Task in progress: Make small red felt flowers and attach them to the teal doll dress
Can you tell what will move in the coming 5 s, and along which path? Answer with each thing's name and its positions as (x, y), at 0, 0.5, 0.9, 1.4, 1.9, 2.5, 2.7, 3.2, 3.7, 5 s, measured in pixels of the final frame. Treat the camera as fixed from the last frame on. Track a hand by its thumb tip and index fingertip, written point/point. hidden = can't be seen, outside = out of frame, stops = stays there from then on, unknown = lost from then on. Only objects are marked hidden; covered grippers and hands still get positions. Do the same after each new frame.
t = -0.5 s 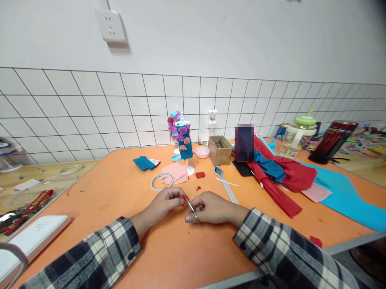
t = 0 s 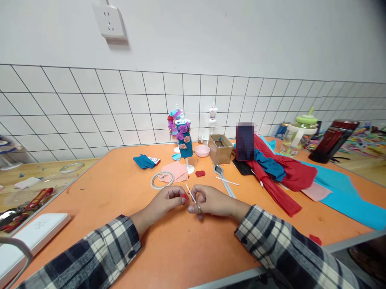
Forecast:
teal doll dress on a white stand: (185, 144) (185, 144) (185, 144) (185, 144) (185, 144) (185, 144) (185, 144) (185, 144) (184, 144) (180, 152)
red felt flower: (185, 196) (176, 181) (177, 182) (182, 187) (177, 177) (186, 190) (190, 192) (192, 185) (201, 173) (186, 153)
left hand: (187, 201)/(186, 204) (177, 182)/(178, 181) (177, 182)/(179, 184) (184, 187)/(185, 190) (176, 183)/(177, 179) (186, 190)/(189, 194) (190, 193)/(194, 198) (179, 182)/(183, 181) (187, 162)/(188, 163) (181, 173)/(184, 176)
right hand: (186, 215)/(192, 204) (197, 217)/(200, 208) (196, 227)/(195, 201) (195, 230)/(198, 212) (195, 221)/(193, 207) (189, 193)/(188, 183) (190, 192)/(188, 188) (198, 186)/(197, 185) (203, 170)/(203, 170) (187, 148)/(189, 153)

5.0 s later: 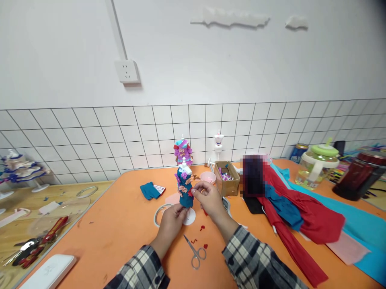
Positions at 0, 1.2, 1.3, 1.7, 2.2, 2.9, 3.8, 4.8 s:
red felt flower: (207, 207) (207, 207) (211, 210) (213, 200) (195, 197) (196, 196) (194, 194) hidden
left hand: (186, 209)/(189, 212) (189, 206)/(190, 207) (189, 206)/(190, 207) (189, 206)/(190, 205) (190, 208)/(192, 203) (191, 209)/(194, 212) (190, 208)/(191, 208) (188, 207)/(188, 209)
right hand: (192, 189)/(194, 192) (215, 204)/(213, 207) (214, 206)/(212, 207) (214, 199)/(216, 199) (198, 196)/(202, 191) (200, 195)/(201, 197) (210, 194)/(208, 193) (209, 206)/(211, 204)

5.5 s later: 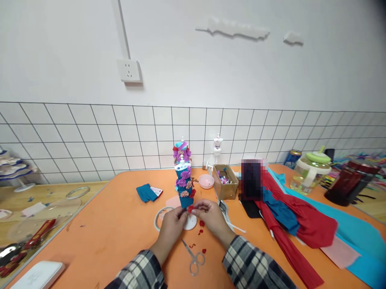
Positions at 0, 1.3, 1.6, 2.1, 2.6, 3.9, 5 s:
left hand: (187, 211)/(191, 213) (188, 213)/(193, 213) (188, 213)/(194, 213) (188, 214)/(194, 215) (190, 215)/(193, 214) (184, 192)/(181, 188) (181, 194)/(182, 187)
right hand: (191, 212)/(195, 208) (191, 208)/(194, 207) (191, 207)/(197, 202) (190, 207)/(196, 203) (193, 204)/(196, 204) (192, 204)/(196, 208) (199, 214)/(199, 203)

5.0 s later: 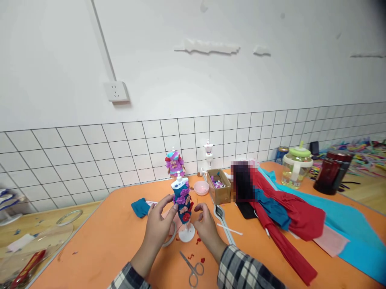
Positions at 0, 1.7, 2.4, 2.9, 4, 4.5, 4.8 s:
red felt flower: (186, 217) hidden (201, 230) (200, 201) (185, 205) (185, 209) (189, 206)
left hand: (174, 205)/(176, 198) (189, 231)/(185, 231) (185, 231)/(186, 237) (188, 225)/(186, 226) (191, 228)/(186, 231) (192, 229)/(191, 229) (194, 229)/(191, 229)
right hand: (197, 224)/(196, 212) (196, 230)/(192, 222) (202, 230)/(202, 231) (202, 201)/(201, 196) (187, 204)/(195, 198) (189, 208)/(191, 207) (193, 201)/(197, 201)

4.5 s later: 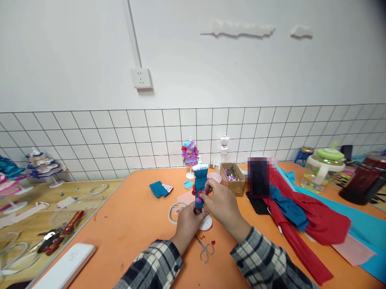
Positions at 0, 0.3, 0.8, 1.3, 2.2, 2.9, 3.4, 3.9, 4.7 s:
teal doll dress on a white stand: (200, 189) (202, 190) (202, 191) (202, 194) (200, 189) (201, 180) stops
red felt flower: (201, 194) (205, 192) (207, 189) (208, 192) (200, 192) hidden hidden hidden hidden
left hand: (204, 213)/(202, 212) (206, 213)/(202, 213) (206, 215)/(202, 214) (206, 216)/(204, 215) (202, 212)/(201, 210) (200, 200)/(198, 198) (212, 235)/(212, 229) (200, 229)/(206, 225) (211, 273)/(218, 270)
right hand: (204, 194)/(206, 193) (208, 188)/(212, 188) (210, 188)/(213, 187) (205, 188)/(216, 186) (215, 179)/(221, 178) (228, 227)/(221, 226) (317, 274)/(311, 273) (225, 245)/(215, 239) (209, 234)/(206, 236)

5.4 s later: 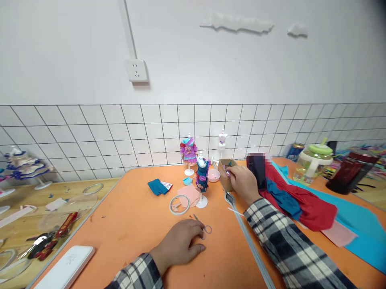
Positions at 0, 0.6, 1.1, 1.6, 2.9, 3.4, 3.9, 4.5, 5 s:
small metal scissors: (203, 226) (196, 224) (208, 218) (219, 212) stops
thin white tape roll: (180, 205) (181, 204) (178, 200) (166, 201) (172, 201) stops
pale pink fabric pieces: (189, 195) (189, 195) (189, 195) (186, 196) (198, 222) (206, 204) (194, 226) (193, 216) (191, 230)
left hand: (202, 251)/(204, 240) (187, 214)/(186, 205) (180, 206)/(182, 206) (169, 209)/(174, 203) (193, 215)/(199, 213) (185, 212)/(184, 212) (191, 216)/(200, 216) (184, 216)/(186, 213) (183, 213)/(185, 214)
right hand: (230, 174)/(226, 173) (200, 245)/(194, 228) (206, 223)/(201, 218) (188, 202)/(186, 202) (205, 229)/(201, 225) (210, 218)/(206, 216) (202, 229)/(198, 215) (221, 207)/(218, 203) (227, 217)/(225, 219)

